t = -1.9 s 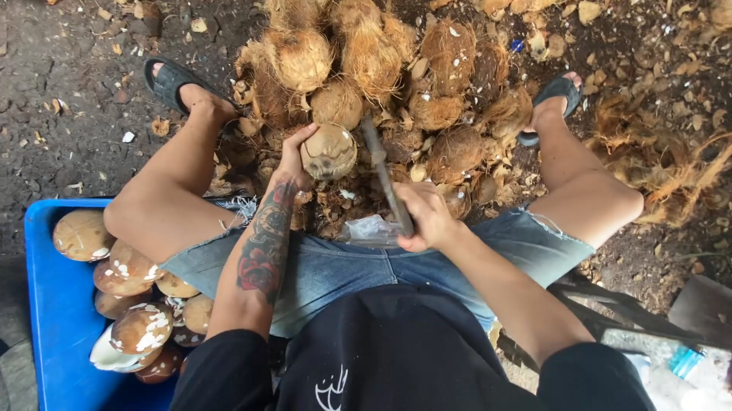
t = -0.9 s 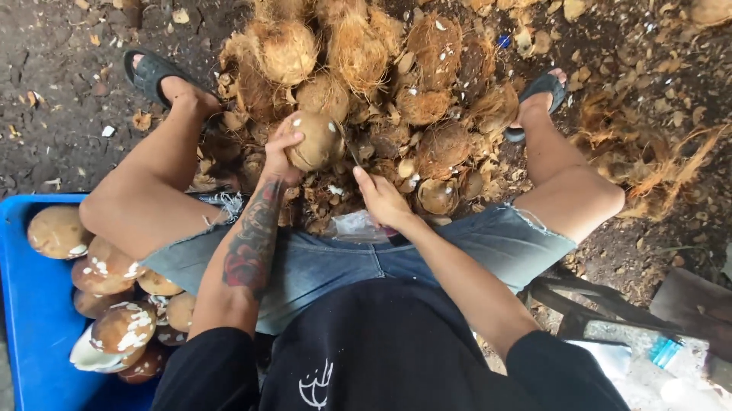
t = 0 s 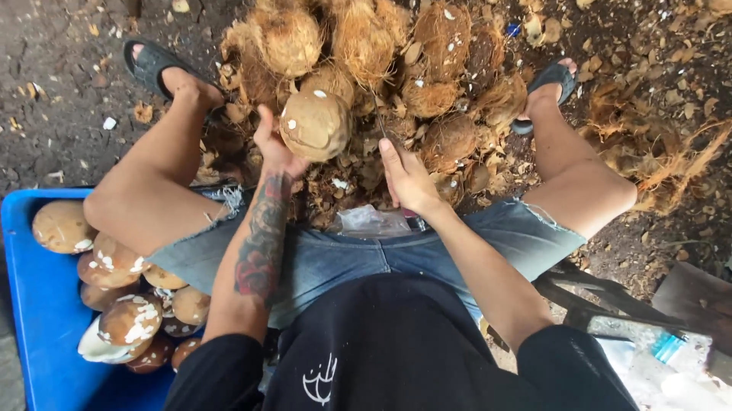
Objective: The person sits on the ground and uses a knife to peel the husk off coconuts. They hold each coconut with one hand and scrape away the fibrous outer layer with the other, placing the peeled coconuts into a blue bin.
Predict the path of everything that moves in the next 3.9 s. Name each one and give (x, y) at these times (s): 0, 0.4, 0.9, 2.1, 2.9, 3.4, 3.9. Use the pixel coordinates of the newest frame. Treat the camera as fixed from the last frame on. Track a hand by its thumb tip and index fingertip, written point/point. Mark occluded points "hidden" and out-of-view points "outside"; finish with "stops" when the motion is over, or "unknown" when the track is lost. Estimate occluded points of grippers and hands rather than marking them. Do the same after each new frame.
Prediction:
smooth tan coconut: (315, 124) (314, 132) (315, 131) (315, 134) (317, 135) (318, 141) (321, 144)
large curved knife: (383, 137) (369, 162) (352, 155) (417, 163) (377, 159) (359, 167) (351, 165)
left hand: (264, 102)/(315, 93) (289, 106)/(312, 103) (292, 109)/(316, 107) (290, 116)/(312, 109) (290, 110)/(320, 108) (298, 118)/(325, 121) (301, 113)/(318, 112)
right hand: (383, 141)/(387, 189) (369, 159)/(367, 190) (351, 176)/(358, 180) (412, 257)/(383, 213) (377, 164)/(384, 190) (359, 189)/(371, 191) (346, 184)/(360, 189)

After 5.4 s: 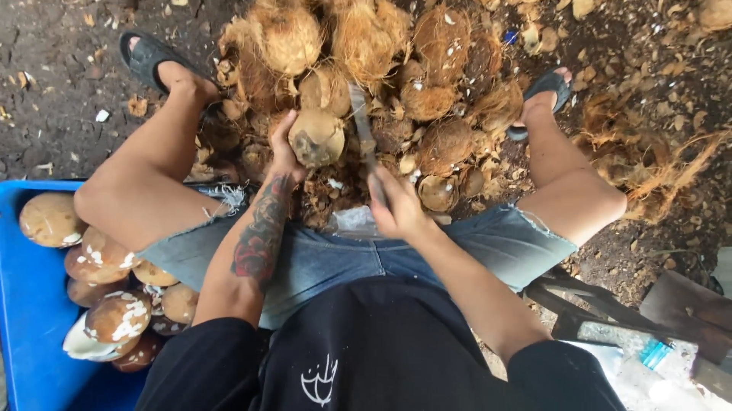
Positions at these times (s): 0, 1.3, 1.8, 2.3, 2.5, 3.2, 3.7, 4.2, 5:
large curved knife: (369, 158) (379, 161) (358, 162) (354, 164) (358, 152) (373, 161) (369, 162) (373, 155) (393, 137)
right hand: (364, 198)/(367, 174) (386, 166)/(383, 199) (362, 171)/(359, 193) (355, 191)/(361, 189) (365, 169)/(366, 194) (374, 169)/(371, 201) (376, 167)/(381, 206) (378, 163)/(382, 199) (388, 169)/(388, 180)

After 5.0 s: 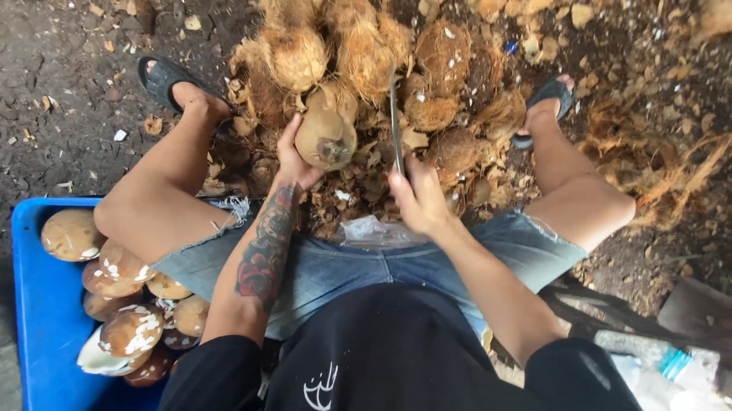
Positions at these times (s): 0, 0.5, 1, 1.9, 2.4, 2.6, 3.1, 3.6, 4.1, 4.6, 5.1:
large curved knife: (397, 143) (388, 149) (382, 158) (369, 185) (385, 153) (369, 172) (353, 157) (376, 163) (377, 160) (360, 168) (364, 172)
left hand: (299, 112)/(326, 110) (290, 113)/(321, 109) (298, 123)/(325, 117) (304, 127)/(326, 131) (301, 119)/(316, 122) (291, 116)/(306, 112) (296, 118)/(319, 120) (302, 125)/(326, 129) (293, 125)/(316, 120) (294, 121)/(311, 120) (305, 124)/(325, 127)
right hand: (393, 175)/(393, 186) (385, 160)/(387, 177) (382, 167)/(384, 200) (372, 224)/(375, 189) (379, 223)/(377, 195) (369, 172)/(369, 208) (353, 178)/(362, 198) (377, 229)/(378, 184) (394, 147)/(378, 187) (353, 170)/(353, 193) (359, 195)/(370, 196)

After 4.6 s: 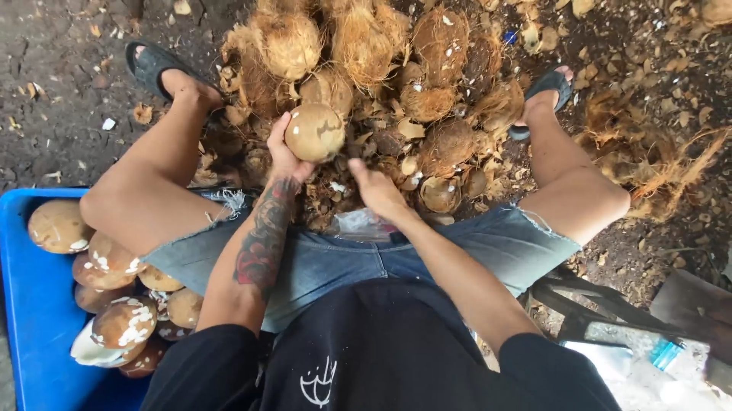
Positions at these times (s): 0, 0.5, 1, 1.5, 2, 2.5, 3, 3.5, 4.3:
smooth tan coconut: (315, 132) (319, 140) (319, 142) (316, 141) (320, 139) stops
large curved knife: (355, 160) (358, 164) (397, 145) (374, 140) (369, 153) (373, 160) (363, 146) (379, 161) (367, 159)
left hand: (286, 113)/(305, 111) (298, 116)/(319, 118) (297, 117)/(321, 121) (294, 115)/(316, 116) (294, 119)/(314, 115) (295, 116)/(318, 110) (308, 119)/(324, 122) (300, 120)/(318, 115) (306, 116)/(323, 115)
right hand: (348, 162)/(348, 186) (353, 187)/(365, 189) (398, 208)/(382, 196) (385, 189)/(367, 195) (381, 152)/(374, 190) (377, 165)/(385, 202) (371, 182)/(372, 181) (395, 239)/(382, 210) (362, 165)/(361, 181)

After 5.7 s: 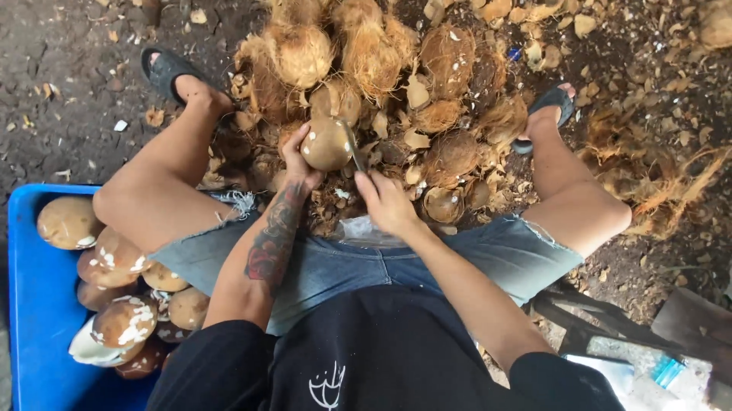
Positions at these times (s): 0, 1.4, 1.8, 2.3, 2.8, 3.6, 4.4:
smooth tan coconut: (327, 144) (334, 155) (335, 152) (337, 151) (342, 158) (338, 141) (339, 144)
large curved knife: (356, 155) (352, 186) (351, 195) (375, 172) (355, 194) (362, 184) (371, 166)
left hand: (304, 124)/(320, 124) (334, 118)/(337, 127) (337, 123)/(329, 135) (335, 117)/(330, 128) (336, 128)/(348, 138) (322, 108)/(340, 119) (320, 115)/(343, 119)
right hand: (353, 179)/(359, 184) (348, 207)/(368, 207) (357, 218)/(371, 194) (371, 175)/(375, 187) (352, 217)/(374, 197) (361, 209)/(380, 196) (370, 193)/(381, 177)

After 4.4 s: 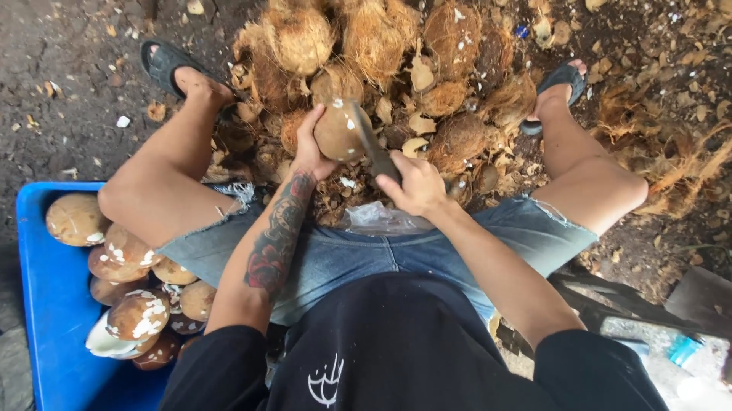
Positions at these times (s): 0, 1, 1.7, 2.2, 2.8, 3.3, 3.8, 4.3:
smooth tan coconut: (342, 131) (340, 129) (342, 131) (341, 133) (343, 141) (344, 143) (327, 140) (329, 140)
large curved knife: (375, 152) (389, 131) (380, 160) (379, 169) (378, 170) (391, 131) (393, 134) (403, 151)
left hand: (321, 101)/(346, 105) (295, 97)/(344, 98) (321, 99)/(347, 110) (322, 103)/(345, 109) (328, 110)/(349, 117) (328, 119)/(346, 117) (310, 114)/(324, 122) (313, 110)/(327, 119)
right hand: (376, 180)/(386, 163) (392, 156)/(395, 167) (378, 183)/(393, 176) (382, 201)/(396, 180) (380, 203)/(390, 180) (384, 153)/(400, 147) (387, 160)/(408, 145) (406, 168)/(412, 167)

